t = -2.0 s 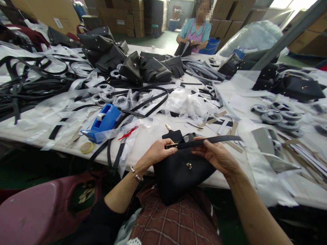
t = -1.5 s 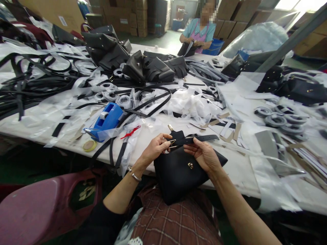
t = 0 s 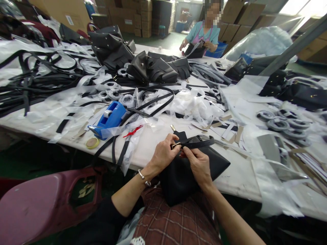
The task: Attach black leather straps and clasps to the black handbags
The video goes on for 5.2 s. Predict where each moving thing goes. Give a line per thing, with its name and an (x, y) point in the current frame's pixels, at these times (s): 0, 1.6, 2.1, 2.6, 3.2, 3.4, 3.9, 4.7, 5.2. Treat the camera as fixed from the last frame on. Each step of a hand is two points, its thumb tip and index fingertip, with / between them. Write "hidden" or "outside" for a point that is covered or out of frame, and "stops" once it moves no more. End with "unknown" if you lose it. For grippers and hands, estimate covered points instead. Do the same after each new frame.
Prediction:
black leather handbag with gold clasp: (190, 170) (203, 172) (188, 161) (193, 175) (195, 173) (196, 174) (193, 172) stops
black leather strap with gold buckle: (192, 144) (155, 165) (178, 131) (194, 148) (191, 148) (190, 151) (181, 151) (179, 148) (178, 147)
left hand: (179, 146)/(178, 140) (178, 155)/(179, 150) (189, 160)/(189, 146) (185, 155)/(184, 145) (183, 152)/(182, 143) (185, 154)/(183, 144) (174, 157)/(175, 148) (171, 150)/(174, 146) (174, 148)/(172, 147)
right hand: (183, 148)/(181, 151) (157, 170)/(155, 157) (180, 138)/(176, 131) (187, 140)/(193, 147) (190, 145)/(202, 150) (183, 144)/(190, 149) (180, 148)/(179, 147) (181, 148)/(181, 145) (178, 149)/(176, 145)

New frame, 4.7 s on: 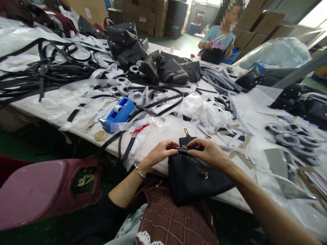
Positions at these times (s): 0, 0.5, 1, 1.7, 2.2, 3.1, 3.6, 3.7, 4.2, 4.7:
black leather handbag with gold clasp: (199, 176) (197, 176) (198, 176) (208, 176) (208, 182) (206, 170) (207, 168) (208, 170) (211, 185) (215, 192)
black leather strap with gold buckle: (186, 151) (185, 149) (178, 147) (182, 142) (194, 144) (190, 138) (204, 135) (207, 135) (206, 153) (209, 160)
left hand: (178, 152)/(180, 148) (182, 150)/(179, 149) (158, 135)/(154, 136) (169, 143)/(167, 130) (190, 147)/(195, 147) (180, 138)/(177, 135) (186, 142)/(181, 150) (188, 142)/(182, 151) (193, 155)/(194, 152) (203, 163)/(199, 156)
right hand: (188, 151)/(188, 148) (185, 152)/(183, 147) (188, 154)/(188, 152) (196, 141)/(197, 139) (198, 155)/(201, 150) (193, 139)/(189, 131) (202, 134)/(203, 139) (205, 133)/(207, 140) (211, 149)/(215, 158) (211, 157)/(220, 166)

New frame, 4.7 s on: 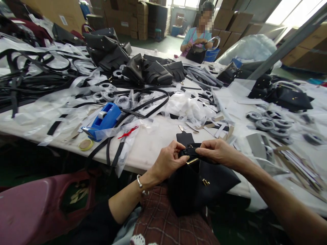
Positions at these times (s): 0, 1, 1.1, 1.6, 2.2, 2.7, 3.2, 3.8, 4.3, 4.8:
black leather strap with gold buckle: (193, 153) (193, 157) (193, 157) (189, 159) (189, 156) (212, 144) (199, 149) (193, 148) (193, 149) (190, 148)
left hand: (187, 157)/(184, 151) (189, 153)/(188, 159) (190, 153)/(188, 162) (190, 156)/(189, 165) (186, 157)/(184, 153) (187, 160)/(182, 154) (191, 165)/(186, 158) (191, 166)/(186, 157) (192, 166)/(187, 158) (193, 169)/(187, 158)
right hand: (194, 150)/(204, 158) (195, 159)/(201, 160) (196, 160)/(202, 160) (195, 164)/(201, 163) (191, 159)/(196, 162) (205, 140)/(203, 144) (198, 159)/(208, 164) (191, 158)/(197, 163) (187, 158)/(195, 164) (190, 160)/(197, 163)

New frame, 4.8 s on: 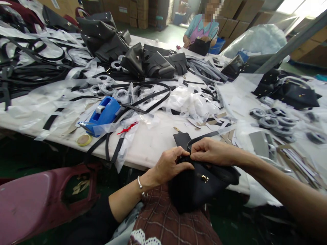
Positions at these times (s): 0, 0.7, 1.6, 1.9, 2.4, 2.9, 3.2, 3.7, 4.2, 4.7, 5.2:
black leather handbag with gold clasp: (199, 181) (197, 175) (198, 174) (197, 173) (196, 173) (194, 172) (192, 172) (191, 171) (192, 169) (182, 161) (192, 169)
black leather strap with gold buckle: (193, 147) (186, 144) (185, 149) (184, 149) (182, 147) (178, 147) (176, 147) (174, 147) (174, 143) (178, 149) (179, 169)
left hand: (195, 168)/(189, 157) (184, 160)/(184, 154) (185, 161)/(182, 153) (184, 161)/(183, 154) (180, 158)/(178, 151) (179, 157)/(176, 152) (175, 159)/(174, 153) (173, 158)/(175, 152) (177, 155)/(175, 148) (178, 163)/(178, 154) (171, 179)/(175, 178)
right hand: (193, 159)/(200, 163) (186, 153)/(193, 159) (183, 154)/(191, 157) (182, 153)/(189, 157) (179, 152)/(184, 154) (175, 150)/(181, 154) (175, 152)/(181, 155) (174, 151)/(179, 154) (175, 148)/(175, 150) (177, 157)/(182, 165) (179, 182)/(182, 188)

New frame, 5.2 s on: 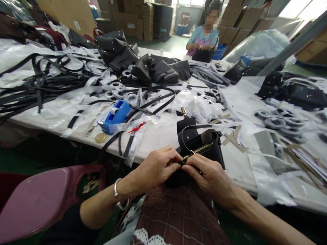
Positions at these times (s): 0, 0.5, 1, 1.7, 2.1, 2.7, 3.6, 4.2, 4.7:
black leather strap with gold buckle: (185, 157) (184, 161) (179, 166) (188, 166) (181, 160) (180, 167) (180, 174) (181, 168) (181, 172)
left hand: (178, 165)/(182, 164) (174, 170)/(176, 170) (146, 154)/(146, 155) (173, 158)/(167, 167) (167, 157)/(159, 165) (177, 164)/(176, 168) (178, 175)/(179, 176) (178, 174)/(174, 169) (179, 172)/(176, 166)
right hand: (185, 166)/(188, 173) (185, 168)/(190, 177) (194, 163)/(198, 180) (203, 151)/(182, 153) (191, 156)/(185, 148) (179, 161)/(184, 162) (186, 176)/(190, 176) (184, 172)/(186, 174) (183, 170)/(185, 172)

